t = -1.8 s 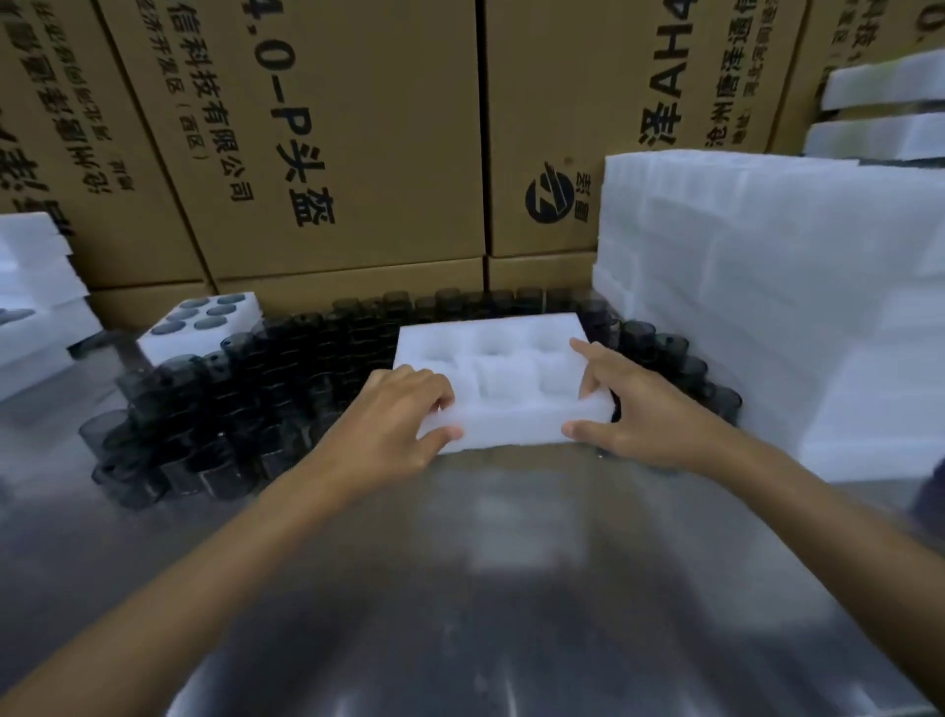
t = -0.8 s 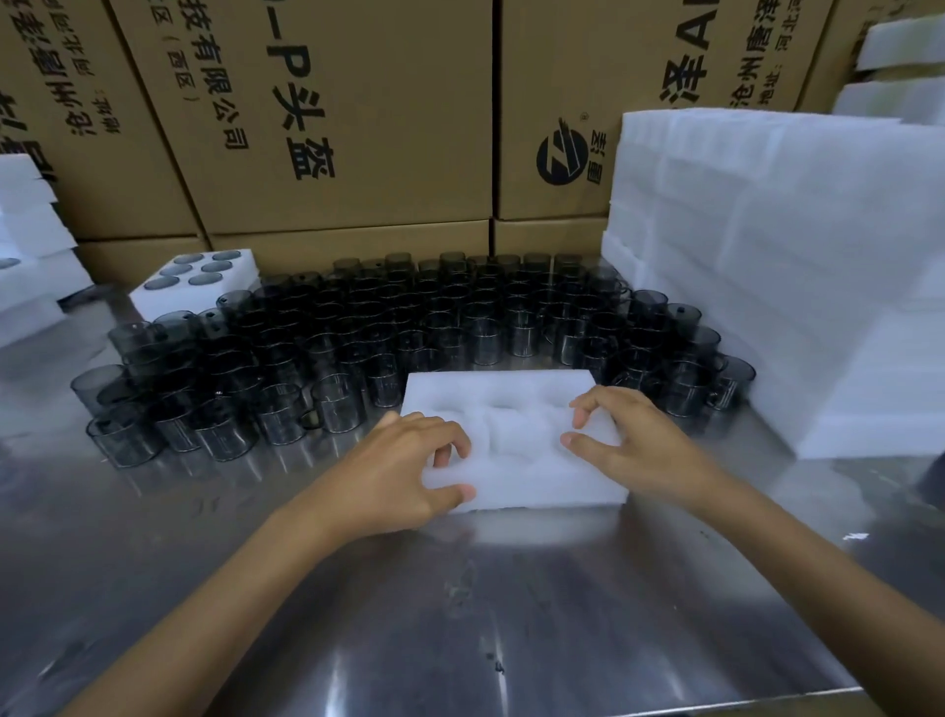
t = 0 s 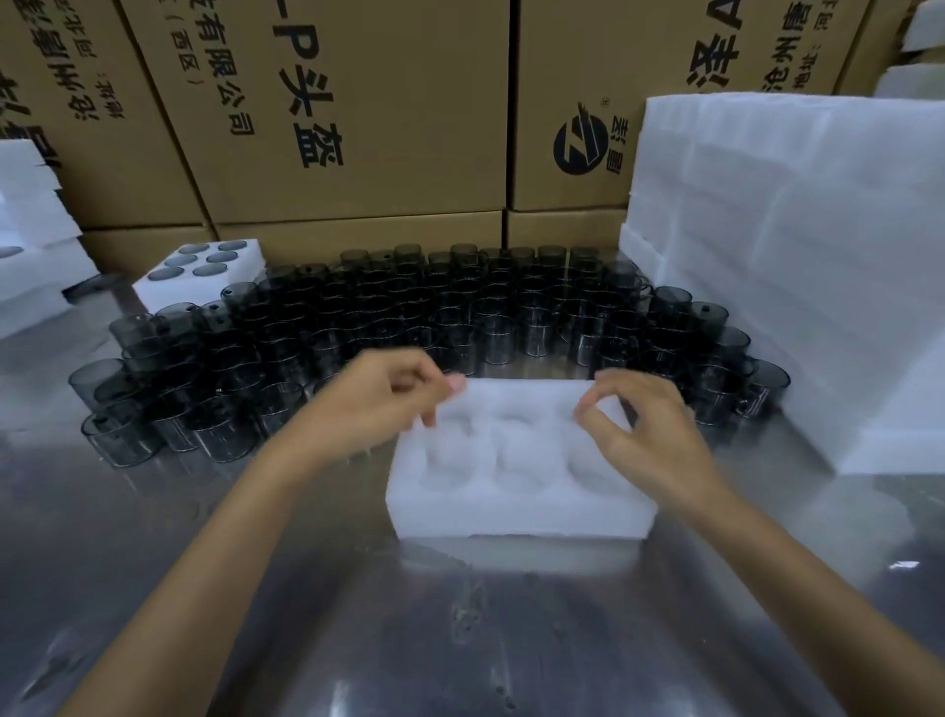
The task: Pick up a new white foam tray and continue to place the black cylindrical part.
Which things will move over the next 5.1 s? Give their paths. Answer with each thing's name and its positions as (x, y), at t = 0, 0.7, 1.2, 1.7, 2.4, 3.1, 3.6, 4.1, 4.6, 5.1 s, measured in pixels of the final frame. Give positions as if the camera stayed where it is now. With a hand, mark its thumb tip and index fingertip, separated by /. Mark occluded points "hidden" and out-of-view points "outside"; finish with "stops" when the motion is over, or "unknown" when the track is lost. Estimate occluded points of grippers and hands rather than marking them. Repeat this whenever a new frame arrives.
smoky black cylindrical cup: hidden (434, 362) (436, 322) (475, 371) (442, 440) (445, 455) (446, 464) stops
smoky black cylindrical cup: hidden hidden hidden (336, 406) (336, 406) (336, 406) (336, 406) (342, 401) (393, 343) (469, 375)
left hand: (469, 384)/(451, 405) (398, 362)/(417, 346) (434, 345)/(419, 314) (455, 395)/(428, 334) (421, 402)/(424, 420) (401, 468)/(424, 432) (409, 481)/(428, 455) (364, 414)/(338, 362) (429, 361)/(395, 281) (446, 362)/(452, 339)
right hand: (578, 411)/(576, 408) (460, 368)/(446, 367) (442, 351)/(455, 337) (446, 405)/(479, 331) (419, 482)/(442, 407) (440, 510)/(442, 415) (445, 530)/(442, 443) (494, 415)/(477, 394) (476, 395)/(471, 367) (507, 408)/(475, 369)

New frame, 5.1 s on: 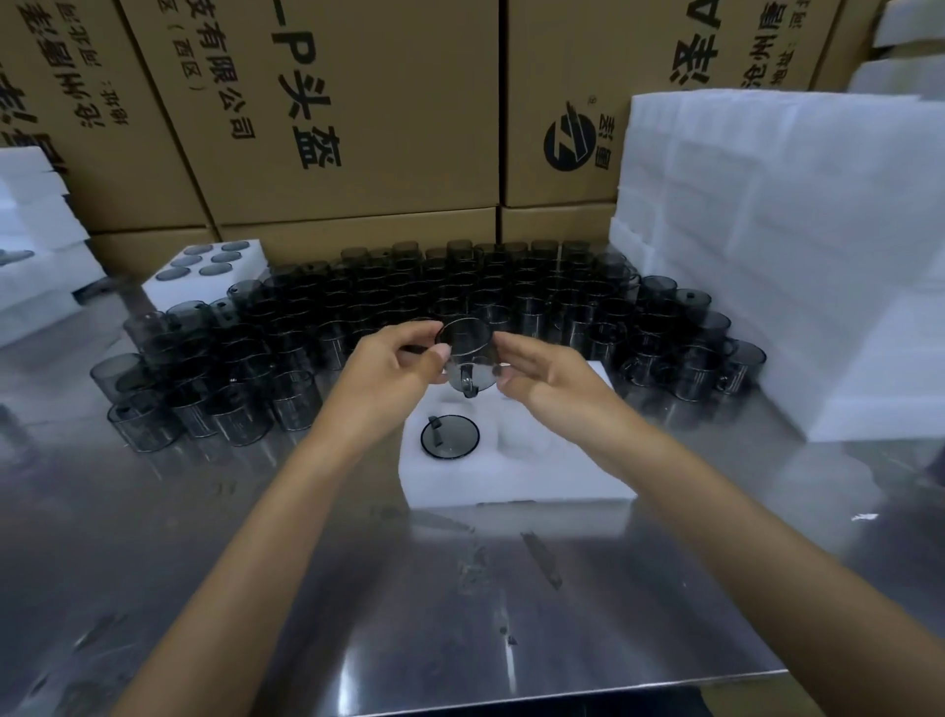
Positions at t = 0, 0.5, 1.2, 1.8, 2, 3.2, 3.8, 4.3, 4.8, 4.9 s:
smoky black cylindrical cup: (468, 355) (450, 369) (448, 376) (453, 382) stops
smoky black cylindrical cup: hidden hidden hidden (391, 358) (391, 358) (386, 366) (448, 321) (529, 343) (525, 359) (526, 372)
left hand: (447, 344)/(452, 324) (442, 367)/(430, 336) (433, 374)/(427, 338) (423, 394)/(440, 360) (423, 394)/(437, 366) (397, 380)/(394, 364) (464, 343)/(439, 299) (521, 362)/(509, 303) (509, 366)/(507, 326) (509, 379)/(506, 340)
right hand: (504, 384)/(473, 349) (476, 374)/(448, 342) (471, 381)/(457, 339) (474, 399)/(459, 355) (480, 393)/(462, 362) (485, 384)/(466, 382) (487, 362)/(495, 294) (525, 387)/(526, 324) (531, 399)/(518, 336) (532, 410)/(517, 348)

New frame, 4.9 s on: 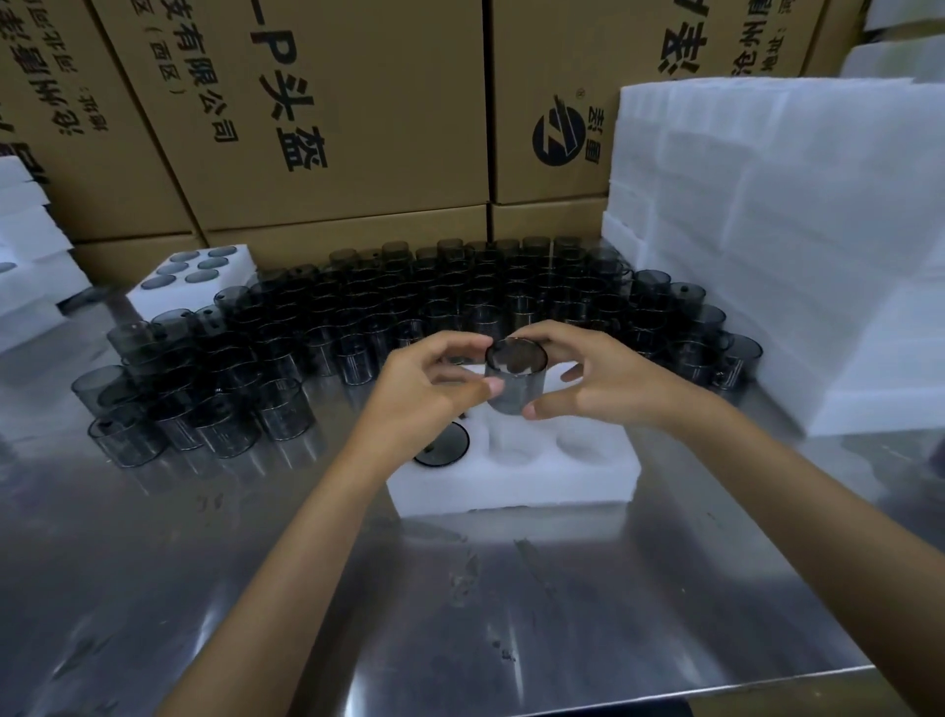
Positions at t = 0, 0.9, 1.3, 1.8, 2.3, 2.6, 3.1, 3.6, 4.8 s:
smoky black cylindrical cup: (515, 374) (510, 440) stops
smoky black cylindrical cup: (356, 359) (356, 359) (356, 358) (356, 356) (500, 342) (517, 349) (508, 352) (508, 370) (503, 375)
left hand: (498, 382)/(493, 342) (491, 440)/(493, 418) (408, 349)/(410, 323) (372, 363)/(368, 359) (479, 370)/(489, 359) (502, 360)/(485, 296) (483, 357)/(485, 309) (488, 376)/(491, 332) (490, 364)/(496, 339)
right hand: (523, 413)/(506, 349) (516, 439)/(489, 404) (493, 378)/(486, 364) (496, 387)/(488, 365) (512, 368)/(486, 293) (503, 381)/(537, 337) (544, 356)/(525, 323) (534, 386)/(526, 353) (516, 369)/(514, 349)

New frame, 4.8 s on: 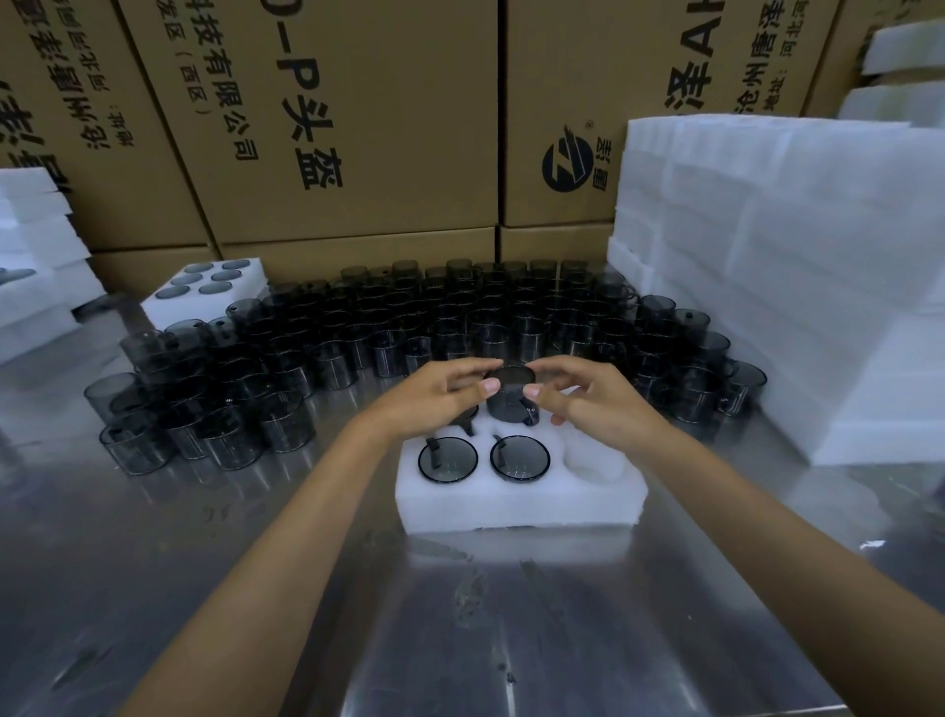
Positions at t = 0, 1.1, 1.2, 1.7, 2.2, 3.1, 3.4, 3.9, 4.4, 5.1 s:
smoky black cylindrical cup: (419, 356) (419, 356) (419, 356) (419, 356) (455, 348) (531, 331) (569, 353) (599, 441) (599, 447) (592, 456)
left hand: (499, 384)/(506, 359) (516, 398)/(503, 355) (515, 402)/(506, 365) (515, 411)/(510, 382) (439, 354)/(449, 331) (499, 350)/(514, 347) (540, 375)/(555, 365) (587, 455)/(588, 400) (589, 471)/(579, 408) (563, 453)/(573, 433)
right hand: (525, 389)/(523, 369) (570, 406)/(519, 376) (572, 415)/(520, 385) (541, 429)/(512, 399) (534, 378)/(520, 394) (540, 376)/(550, 295) (560, 388)/(554, 320) (603, 467)/(585, 419) (600, 496)/(572, 395) (647, 396)/(644, 353)

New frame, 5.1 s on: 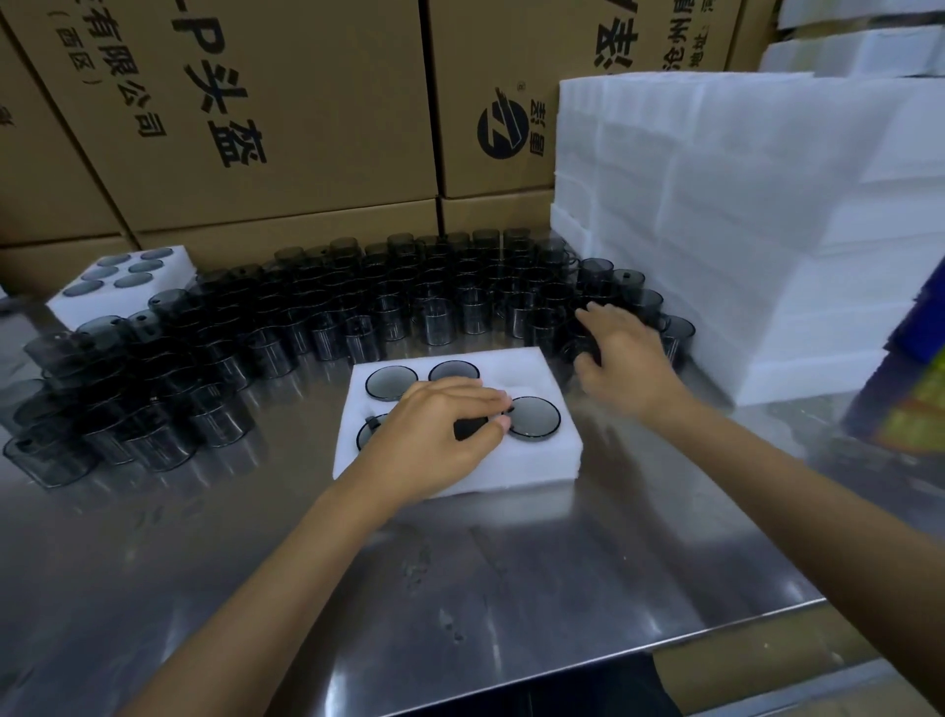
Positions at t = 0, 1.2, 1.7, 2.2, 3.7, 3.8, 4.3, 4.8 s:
white foam tray: (458, 423) (458, 423) (458, 423) (458, 423) (458, 423) (458, 423) (457, 426) (435, 375)
smoky black cylindrical cup: (588, 349) (512, 328) (517, 352) (517, 362) (503, 366) stops
left hand: (501, 417)/(511, 397) (512, 363)/(496, 291) (513, 380)/(508, 326) (515, 389)/(512, 319) (511, 390)/(515, 359) (512, 389)/(516, 359) (529, 474)/(518, 378) (435, 394)/(413, 324)
right hand: (583, 356)/(579, 314) (542, 323)/(510, 296) (534, 347)/(520, 319) (532, 333)/(512, 320) (535, 381)/(536, 340) (535, 381)/(536, 340) (522, 364)/(526, 363) (524, 354)/(508, 353)

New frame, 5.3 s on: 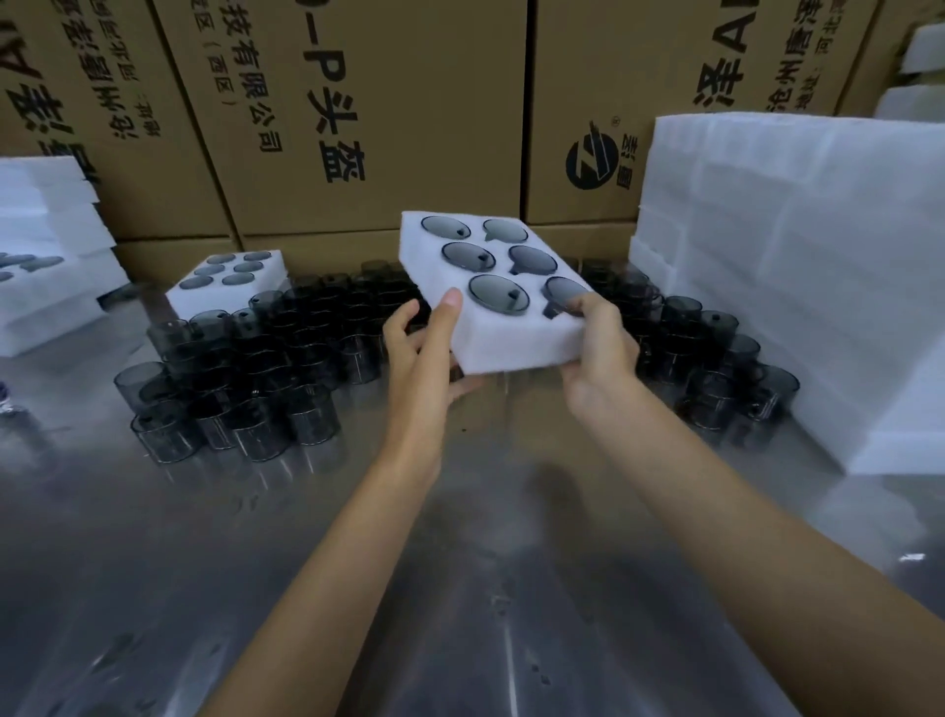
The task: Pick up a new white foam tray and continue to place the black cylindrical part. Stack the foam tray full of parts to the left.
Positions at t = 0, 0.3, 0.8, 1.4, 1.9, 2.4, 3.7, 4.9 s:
white foam tray: (495, 290) (443, 286) (260, 243) (227, 253) (232, 247) stops
white foam tray: hidden hidden hidden hidden hidden hidden (933, 151) (535, 440)
left hand: (454, 298)/(431, 298) (453, 294)/(409, 313) (254, 235)/(249, 244) (211, 251)/(252, 260) (288, 263)/(240, 261) (451, 308)/(426, 291) (693, 187)/(692, 198) (476, 403)/(476, 383)
right hand: (559, 313)/(559, 306) (480, 305)/(488, 293) (398, 349)/(398, 324) (406, 339)/(407, 330) (408, 336)/(408, 342) (435, 385)/(433, 342) (811, 172)/(803, 146) (569, 408)/(577, 385)

